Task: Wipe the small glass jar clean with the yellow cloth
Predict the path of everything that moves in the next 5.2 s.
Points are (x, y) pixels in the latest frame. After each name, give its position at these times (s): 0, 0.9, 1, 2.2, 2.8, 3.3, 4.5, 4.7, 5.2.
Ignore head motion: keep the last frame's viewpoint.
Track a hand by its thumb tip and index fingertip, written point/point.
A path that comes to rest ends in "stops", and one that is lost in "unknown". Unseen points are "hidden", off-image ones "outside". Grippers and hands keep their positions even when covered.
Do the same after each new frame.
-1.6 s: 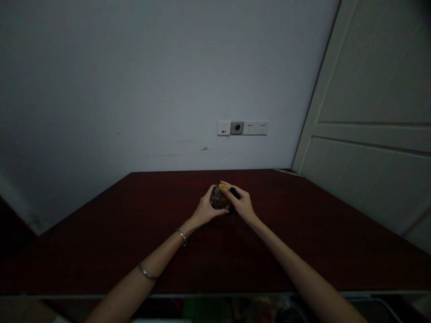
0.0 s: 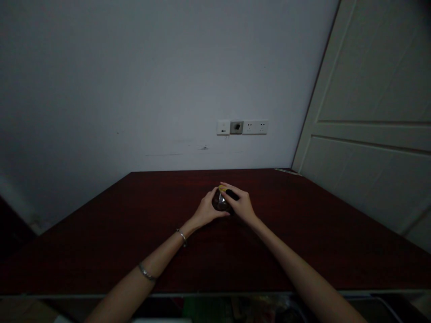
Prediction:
left hand: (228, 214)/(219, 186) (226, 205)/(220, 188) (226, 203)/(220, 189) (227, 205)/(222, 188) (221, 199)/(224, 197) (226, 209)/(221, 188) (228, 220)/(222, 187) stops
right hand: (224, 194)/(219, 187) (223, 197)/(218, 190) (222, 198)/(218, 192) (227, 193)/(223, 180) (219, 204)/(225, 179) (220, 194)/(222, 184) (227, 186)/(222, 184) (224, 194)/(219, 188) (224, 194)/(219, 188)

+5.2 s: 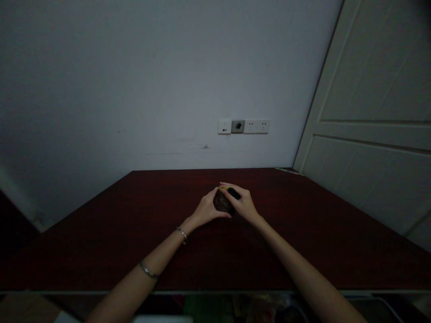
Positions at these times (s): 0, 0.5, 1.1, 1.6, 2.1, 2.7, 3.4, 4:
small glass jar: (222, 201) (222, 201) (218, 196) (214, 197) (218, 198) stops
left hand: (230, 218)/(223, 186) (231, 216)/(224, 187) (230, 209)/(223, 187) (226, 205)/(223, 190) (228, 210)/(225, 192) (232, 213)/(228, 191) (230, 210)/(226, 189) (229, 210)/(225, 189)
right hand: (225, 193)/(220, 187) (226, 191)/(221, 186) (225, 194)/(220, 187) (220, 205)/(214, 199) (222, 201)/(216, 195) (227, 191)/(223, 186) stops

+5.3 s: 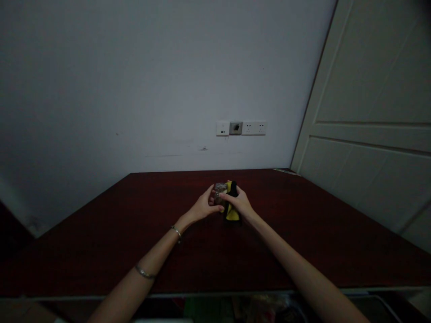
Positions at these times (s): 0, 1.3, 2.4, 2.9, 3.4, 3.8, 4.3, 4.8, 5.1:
small glass jar: (219, 193) (222, 201) (217, 203) (214, 202) (218, 200) stops
yellow and black cloth: (232, 199) (232, 191) (224, 199) (222, 202) (227, 195) (229, 193) (226, 197) (227, 197) (230, 194)
right hand: (221, 194)/(225, 182) (227, 187)/(223, 182) (222, 204)/(214, 195) (218, 209)/(210, 201) (223, 196)/(217, 189) (225, 193)/(220, 187) (221, 200)/(216, 192) (223, 200)/(218, 193) (226, 194)/(221, 188)

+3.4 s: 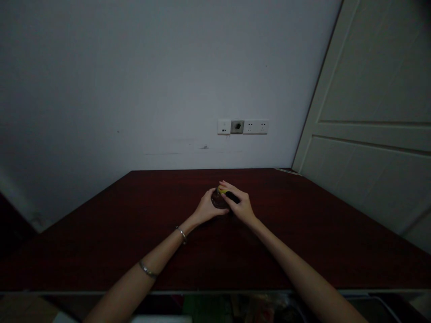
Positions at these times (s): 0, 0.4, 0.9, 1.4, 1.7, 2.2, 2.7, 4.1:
left hand: (228, 211)/(220, 190) (228, 210)/(221, 190) (226, 207)/(222, 192) (226, 203)/(226, 197) (229, 207)/(225, 197) (225, 209)/(223, 192) (227, 211)/(225, 194) (227, 208)/(224, 188)
right hand: (224, 196)/(219, 188) (226, 192)/(221, 186) (222, 199)/(217, 192) (224, 200)/(219, 193) (227, 194)/(222, 187) (223, 202)/(215, 193) (223, 205)/(214, 197) (221, 194)/(223, 185)

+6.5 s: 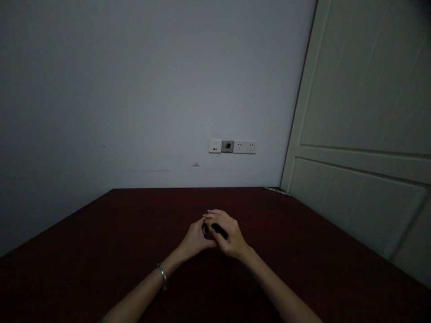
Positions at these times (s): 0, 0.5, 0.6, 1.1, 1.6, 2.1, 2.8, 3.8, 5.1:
small glass jar: (208, 231) (213, 230) (211, 230) (215, 229) (213, 228) (210, 227) (203, 220) (212, 222) (206, 218)
yellow and black cloth: (215, 227) (221, 217) (219, 220) (222, 216) (221, 219) (219, 222) (213, 217) (220, 215) (218, 219)
left hand: (220, 242)/(217, 223) (222, 249)/(216, 216) (222, 246)/(216, 219) (223, 248)/(216, 214) (223, 243)/(216, 217) (223, 240)/(217, 216) (217, 227)/(211, 213) (221, 235)/(216, 222) (218, 227)/(217, 222)
right hand: (212, 229)/(205, 223) (218, 213)/(211, 211) (216, 220)/(208, 216) (220, 212)/(212, 210) (218, 214)/(210, 213) (215, 221)/(208, 220) (210, 217)/(202, 214) (215, 212)/(208, 210) (214, 218)/(207, 215)

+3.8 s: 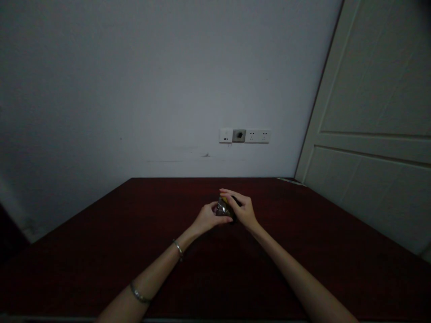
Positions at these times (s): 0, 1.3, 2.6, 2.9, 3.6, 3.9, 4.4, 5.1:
small glass jar: (223, 208) (217, 204) (217, 201) (222, 200) (219, 203) (219, 203) (222, 207) (224, 210)
yellow and black cloth: (231, 201) (229, 204) (229, 204) (234, 207) (233, 210) (232, 208) (235, 206) (233, 201)
left hand: (232, 220)/(227, 208) (229, 213)/(228, 208) (222, 206)/(224, 209) (217, 201)/(223, 209) (225, 217)/(217, 194) (227, 217)/(219, 196) (230, 224)/(224, 197) (230, 227)/(224, 198)
right hand: (227, 198)/(220, 196) (225, 203)/(219, 200) (219, 218)/(221, 190) (222, 208)/(226, 186) (226, 198)/(224, 189) (230, 195)/(225, 187) (232, 194)/(225, 190) (229, 196)/(224, 192)

